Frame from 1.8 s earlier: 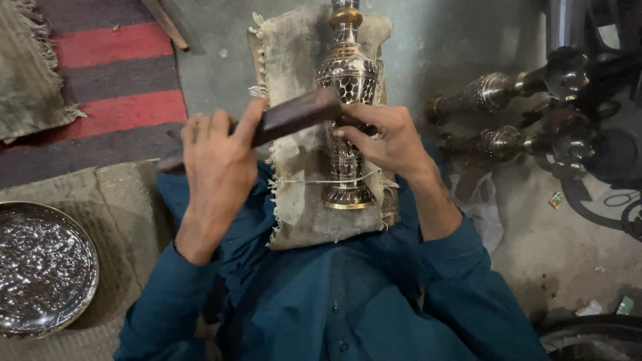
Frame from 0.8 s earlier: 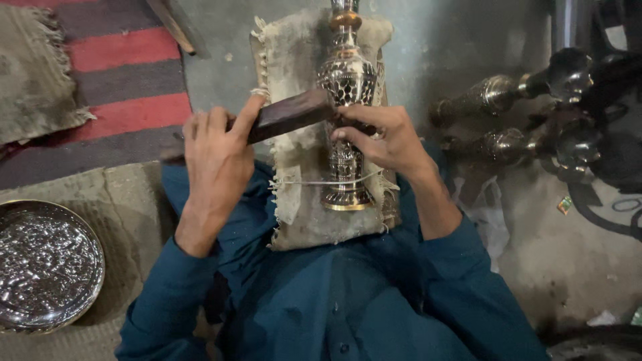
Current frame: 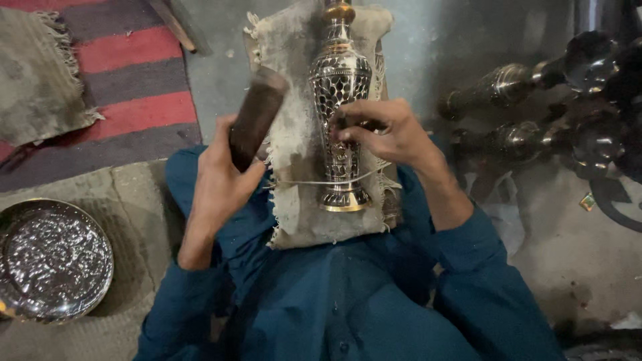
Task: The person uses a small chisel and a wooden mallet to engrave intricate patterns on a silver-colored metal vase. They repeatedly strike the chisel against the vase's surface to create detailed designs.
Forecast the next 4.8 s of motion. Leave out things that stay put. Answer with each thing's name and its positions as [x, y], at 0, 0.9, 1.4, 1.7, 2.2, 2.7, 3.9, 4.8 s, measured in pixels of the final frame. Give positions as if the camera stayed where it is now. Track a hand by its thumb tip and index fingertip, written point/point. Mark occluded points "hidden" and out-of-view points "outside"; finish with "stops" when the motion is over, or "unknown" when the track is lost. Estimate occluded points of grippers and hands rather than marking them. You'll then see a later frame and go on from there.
dark wooden mallet: [249, 130] [269, 179] [279, 174] [288, 190] [296, 186] [299, 190] [270, 169] [260, 204]
small metal chisel: [338, 123] [347, 160] [356, 161] [363, 173] [376, 169] [370, 170] [349, 156] [396, 158]
engraved silver vase: [340, 95] [340, 95] [340, 95] [340, 95] [340, 95] [340, 95] [340, 95] [346, 117]
left hand: [259, 158]/[239, 118] [258, 201]/[258, 154] [278, 198]/[263, 148] [285, 208]/[279, 161] [275, 191]/[298, 156] [284, 197]/[296, 157] [249, 175]/[272, 138] [336, 239]/[374, 225]
right hand: [344, 132]/[335, 118] [354, 172]/[346, 156] [362, 173]/[356, 155] [370, 184]/[363, 166] [376, 175]/[369, 158] [374, 183]/[365, 170] [353, 169]/[344, 155] [395, 156]/[400, 142]

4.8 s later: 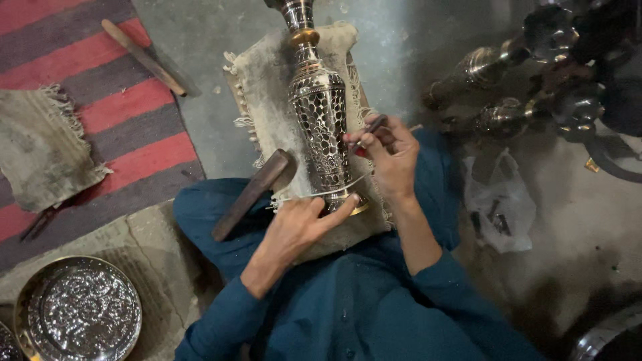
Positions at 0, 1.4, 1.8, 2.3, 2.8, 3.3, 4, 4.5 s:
dark wooden mallet: [253, 195] [263, 87] [256, 91] [209, 86] [258, 84] [222, 84] [283, 81] [232, 66]
small metal chisel: [366, 133] [335, 122] [333, 122] [332, 121] [331, 120] [330, 126] [335, 118] [337, 116]
engraved silver vase: [320, 110] [309, 103] stops
left hand: [328, 217]/[357, 196] [240, 119]/[273, 55] [236, 95]/[277, 60] [231, 89]/[271, 58] [235, 84]/[274, 55] [235, 80]/[275, 50] [256, 115]/[283, 46] [252, 76]/[300, 31]
right hand: [365, 132]/[367, 119] [329, 130]/[336, 112] [328, 130]/[335, 110] [326, 129]/[332, 113] [329, 128]/[331, 112] [328, 130]/[325, 117] [338, 123]/[339, 106] [335, 122]/[337, 106]

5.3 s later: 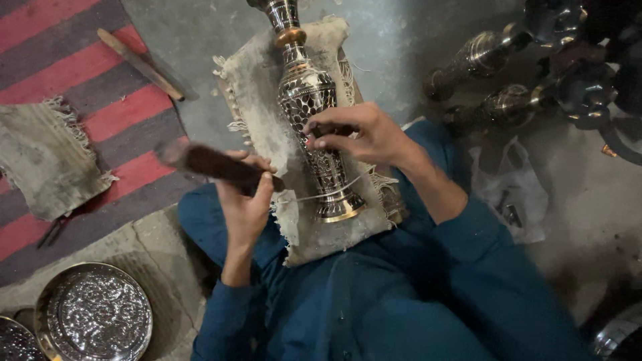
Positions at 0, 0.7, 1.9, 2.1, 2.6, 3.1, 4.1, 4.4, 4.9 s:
dark wooden mallet: [221, 167] [250, 160] [253, 143] [251, 141] [258, 136] [252, 133] [249, 140] [245, 146] [235, 157]
small metal chisel: [315, 132] [314, 132] [314, 127] [315, 127] [321, 125] [318, 126] [317, 122] [323, 105] [297, 125]
left hand: [270, 175]/[243, 152] [252, 188]/[230, 139] [244, 162]/[242, 113] [244, 159]/[240, 111] [251, 150]/[243, 101] [242, 145]/[246, 103] [244, 158]/[239, 110] [247, 171]/[228, 128] [255, 176]/[232, 159]
right hand: [321, 146]/[307, 127] [323, 143]/[307, 128] [326, 138]/[313, 125] [327, 138]/[314, 128] [328, 136]/[319, 132] [327, 134]/[313, 127] [326, 130]/[311, 112] [327, 117]/[315, 103] [312, 135]/[293, 117]

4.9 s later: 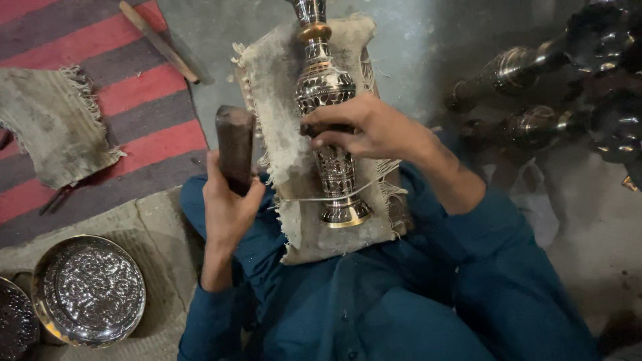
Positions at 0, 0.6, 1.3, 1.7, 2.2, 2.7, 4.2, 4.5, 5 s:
dark wooden mallet: [236, 155] [219, 168] [225, 159] [234, 156] [228, 157] [231, 156] [229, 161] [195, 184] [230, 157]
small metal chisel: [307, 130] [302, 138] [301, 131] [300, 133] [297, 134] [298, 136] [301, 138] [323, 120] [310, 126]
left hand: [255, 178]/[232, 157] [241, 170]/[214, 132] [240, 181]/[209, 150] [233, 172]/[213, 138] [230, 176]/[208, 135] [225, 172]/[211, 134] [224, 183]/[217, 140] [252, 186]/[217, 158] [247, 180]/[225, 152]
right hand: [321, 143]/[303, 121] [315, 149]/[297, 134] [309, 145]/[297, 124] [309, 146]/[298, 131] [305, 144]/[294, 128] [306, 145]/[296, 135] [313, 149]/[300, 135] [325, 130]/[319, 117] [314, 139]/[302, 117]

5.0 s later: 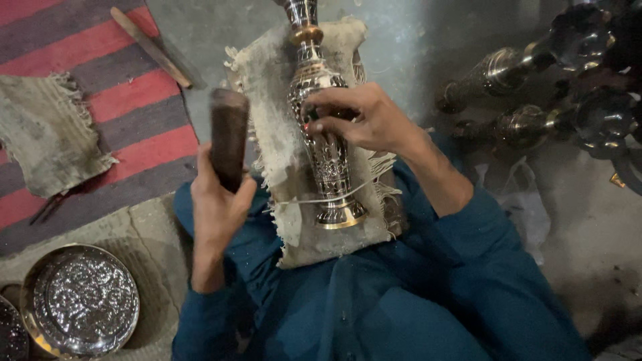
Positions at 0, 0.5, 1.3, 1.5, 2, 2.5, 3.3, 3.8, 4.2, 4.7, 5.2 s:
dark wooden mallet: [228, 148] [235, 136] [238, 137] [233, 137] [232, 132] [210, 127] [224, 141] [228, 140] [227, 152] [262, 186] [249, 211]
small metal chisel: [311, 113] [311, 116] [309, 116] [310, 116] [313, 116] [311, 116] [296, 115] [298, 119] [365, 81] [417, 97] [491, 234]
left hand: [246, 173]/[222, 143] [236, 160]/[210, 110] [232, 154]/[214, 104] [232, 151]/[213, 102] [225, 143]/[219, 102] [221, 145]/[209, 98] [242, 166]/[207, 127] [227, 158]/[210, 116] [235, 182]/[213, 146] [269, 205]/[251, 171] [365, 226]/[377, 213]
right hand: [316, 127]/[303, 105] [317, 126]/[306, 109] [321, 126]/[309, 109] [319, 128]/[307, 111] [322, 125]/[305, 112] [322, 127]/[305, 110] [312, 123]/[293, 107] [309, 131]/[293, 119] [366, 76]/[360, 72] [393, 78]/[402, 86] [489, 205]/[483, 211]

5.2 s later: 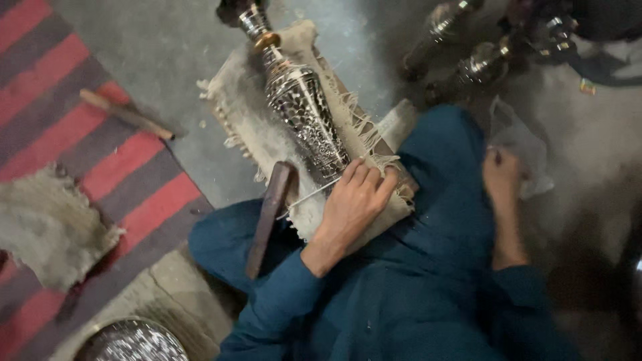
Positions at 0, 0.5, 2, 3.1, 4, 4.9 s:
dark wooden mallet: [269, 220] [269, 220] [269, 220] [276, 204] [232, 145] [243, 65]
small metal chisel: [498, 157] hidden [401, 98] [420, 16] [315, 55] [315, 65]
engraved silver vase: [299, 105] [296, 105] [305, 99] [306, 92] stops
left hand: [383, 185]/[388, 170] [377, 190]/[382, 179] [388, 179]/[388, 173] [297, 219]/[283, 196] [265, 156]/[239, 136] [221, 77]/[228, 11]
right hand: [485, 132]/[482, 141] [467, 169]/[460, 181] [388, 86]/[378, 82] [417, 19]/[417, 7] [310, 69]/[306, 50] [310, 76]/[309, 57]

